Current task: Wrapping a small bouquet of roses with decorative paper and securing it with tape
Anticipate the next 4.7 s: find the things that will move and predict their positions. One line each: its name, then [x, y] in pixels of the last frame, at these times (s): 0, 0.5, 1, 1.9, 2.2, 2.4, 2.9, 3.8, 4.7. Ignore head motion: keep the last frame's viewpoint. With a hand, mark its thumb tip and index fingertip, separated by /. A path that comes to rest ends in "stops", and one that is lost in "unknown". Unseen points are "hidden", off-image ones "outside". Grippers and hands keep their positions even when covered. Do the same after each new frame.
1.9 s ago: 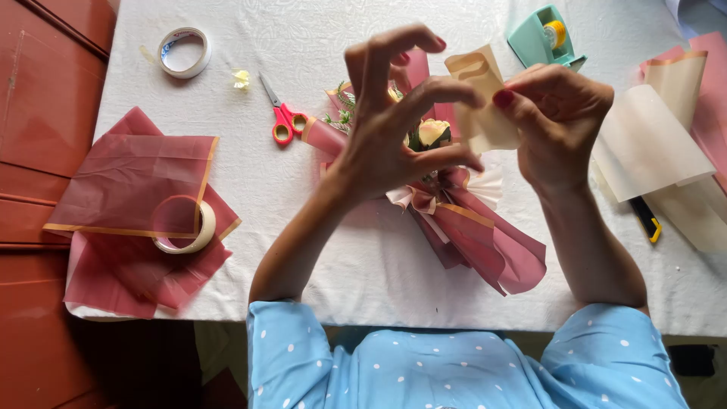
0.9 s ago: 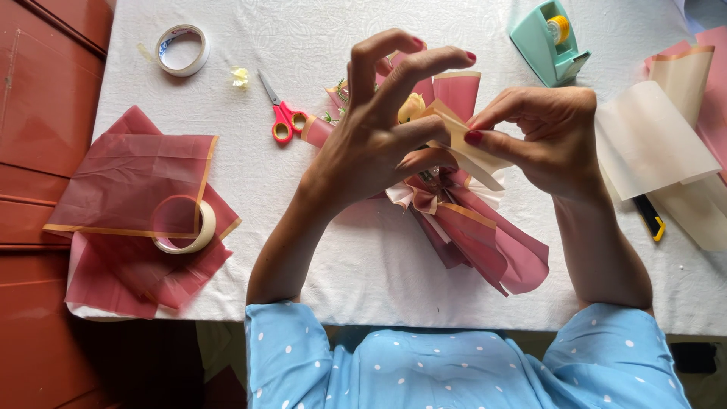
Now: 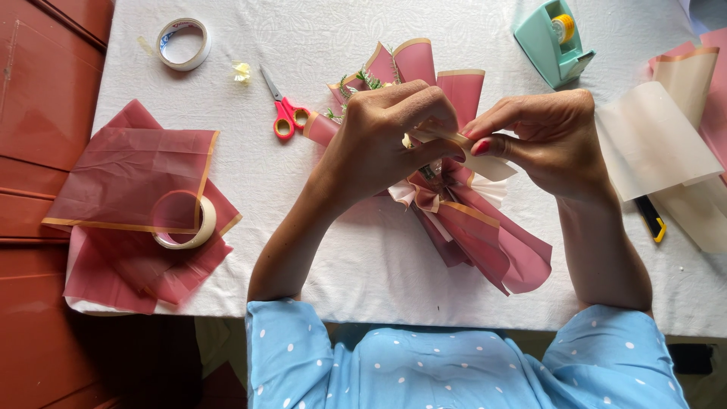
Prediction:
small cream wrapping paper with gold edge: [468, 151] [468, 125] [477, 110] [483, 107] [475, 92] [477, 87] [469, 83] [467, 71] [493, 125]
left hand: [469, 139]/[442, 132] [487, 150]/[452, 40] [477, 109]/[442, 29] [487, 111]/[438, 25] [467, 95]/[401, 16] [460, 93]/[390, 18] [457, 97]/[403, 29] [447, 92]/[444, 74] [469, 118]/[461, 108]
right hand: [472, 148]/[473, 138] [480, 118]/[485, 111] [495, 105]/[499, 100] [497, 98]/[505, 94] [496, 94]/[513, 70] [489, 101]/[514, 92] [494, 105]/[497, 112] [479, 101]/[471, 97] [534, 112]/[521, 85]

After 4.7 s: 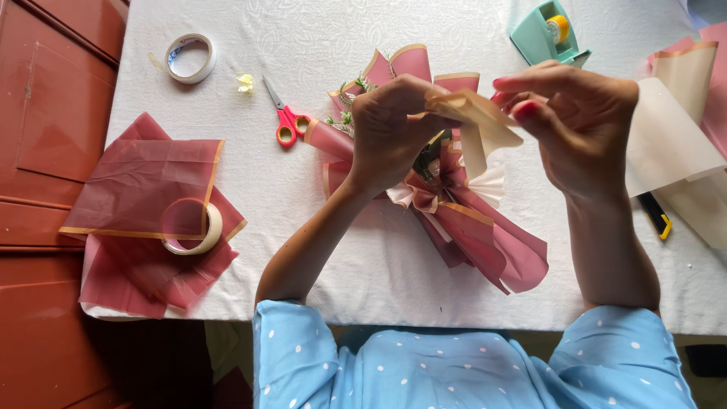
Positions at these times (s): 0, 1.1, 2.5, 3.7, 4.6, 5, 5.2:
small cream wrapping paper with gold edge: [479, 123] [476, 156] [477, 83] [482, 97] [465, 110] [464, 105] [467, 102]
left hand: [455, 116]/[446, 107] [471, 137]/[470, 132] [463, 112]/[460, 100] [450, 108]/[439, 106] [434, 98]/[432, 99] [441, 98]/[436, 102] [442, 97]/[436, 101]
right hand: [517, 109]/[506, 83] [476, 135]/[486, 108] [464, 105]/[475, 106] [496, 94]/[514, 90] [478, 126]/[495, 129] [476, 121]/[487, 125] [473, 119]/[485, 121]

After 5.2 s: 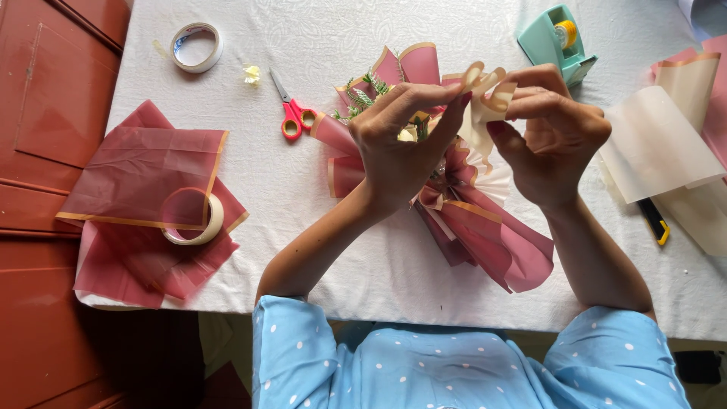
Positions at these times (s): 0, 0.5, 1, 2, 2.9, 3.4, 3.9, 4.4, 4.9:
small cream wrapping paper with gold edge: [484, 100] [488, 94] [509, 96] hidden [521, 300] [520, 303] [537, 299] [536, 277] [535, 279]
left hand: [460, 94]/[455, 97] [455, 90]/[453, 82] [473, 102]/[482, 92] [707, 251]/[687, 255] [485, 268]/[493, 273] [491, 280]/[487, 281] [504, 282]/[514, 285] [510, 295]/[513, 286] [502, 291]/[490, 287]
right hand: [488, 117]/[500, 120] [512, 95]/[519, 85] [487, 113]/[532, 62] [696, 206]/[691, 207] [544, 270]/[545, 275] [537, 291]/[540, 292] [562, 286]/[563, 291] [560, 298]/[554, 297] [552, 295]/[549, 289]

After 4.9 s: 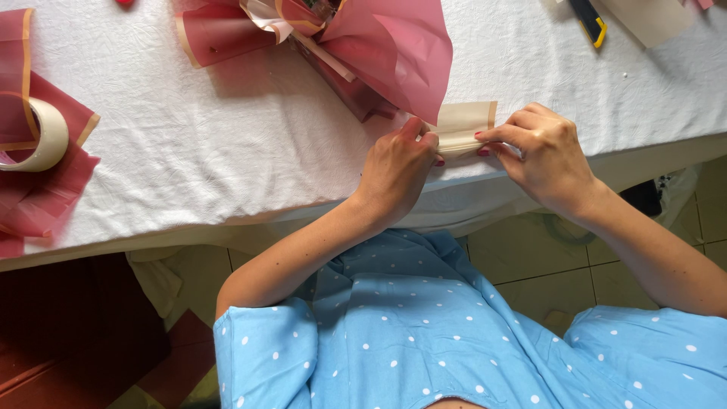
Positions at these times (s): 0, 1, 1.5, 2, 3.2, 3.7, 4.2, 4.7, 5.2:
small cream wrapping paper with gold edge: [463, 131] [457, 135] [452, 142] [453, 146] [505, 181] [461, 182] [442, 175] [440, 199] outside
left hand: [432, 156]/[418, 154] [415, 154]/[426, 127] [407, 151]/[416, 155] [417, 154]/[412, 155] [455, 199]/[455, 198] [444, 200]/[442, 189] [430, 169]/[431, 169] [397, 174]/[415, 163] [272, 74]/outside
right hand: [484, 143]/[479, 136] [485, 143]/[473, 126] [482, 143]/[477, 134] [481, 140]/[474, 129] [464, 205]/[477, 184] [452, 192]/[472, 187] [448, 182]/[459, 168] [448, 162]/[450, 173] outside

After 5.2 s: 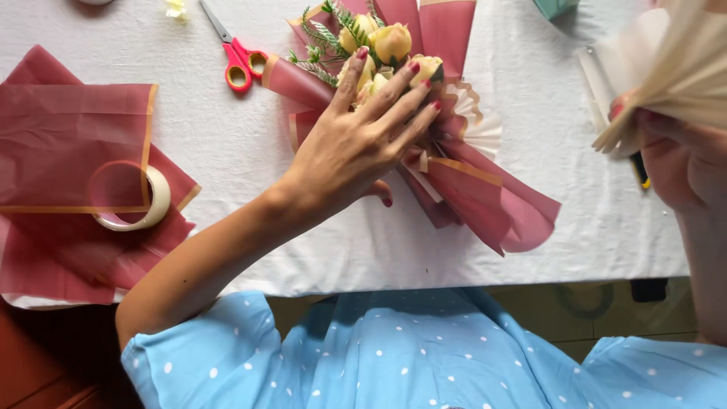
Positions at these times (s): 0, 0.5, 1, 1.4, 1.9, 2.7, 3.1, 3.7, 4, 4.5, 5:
small cream wrapping paper with gold edge: [676, 74] [484, 72] [502, 190] [464, 158] [435, 144] [418, 137] [418, 141] [417, 145] [421, 144] [418, 138] [415, 140]
left hand: [375, 192]/[436, 104] [395, 148]/[411, 140] [431, 172]/[444, 150] [425, 166]/[435, 149] [410, 167]/[421, 157] [388, 141]/[410, 115] [393, 151]/[429, 107] [395, 175]/[401, 177] [409, 195]/[419, 164] [413, 209]/[432, 153] [414, 191]/[425, 154]
right hand: [644, 112]/[658, 83] [477, 101]/[473, 94] [498, 204]/[499, 191] [473, 172]/[471, 174] [450, 160]/[454, 144] [434, 162]/[450, 161] [431, 164]/[479, 149] [422, 157]/[491, 116] [423, 152]/[490, 107] [430, 152]/[486, 109] [426, 155]/[485, 104]

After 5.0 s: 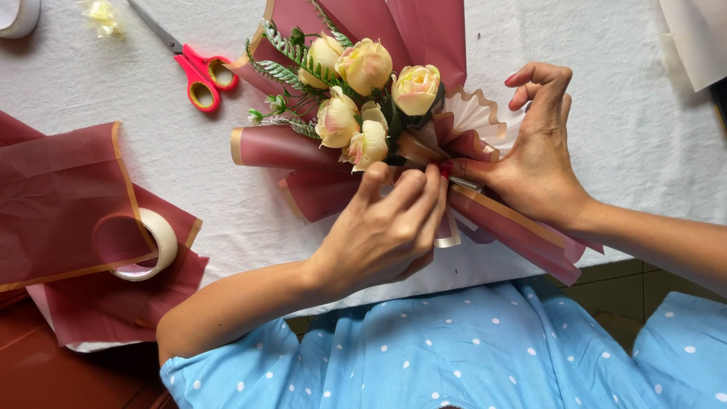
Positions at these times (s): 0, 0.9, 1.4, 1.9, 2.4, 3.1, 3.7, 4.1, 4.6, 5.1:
left hand: [429, 220]/[437, 172] [420, 241]/[432, 177] [400, 129]/[407, 105] [403, 119]/[402, 117] [382, 150]/[405, 126] [404, 141]/[425, 125] [465, 237]/[424, 185] [465, 237]/[423, 183] [461, 242]/[427, 181] [464, 243]/[447, 169]
right hand: [439, 161]/[512, 85] [481, 185]/[467, 177] [483, 179]/[450, 172] [476, 175]/[439, 165] [489, 174]/[443, 169] [471, 190]/[442, 172] [474, 188]/[447, 172] [476, 190]/[457, 174] [461, 229]/[461, 184] [482, 185]/[471, 176]

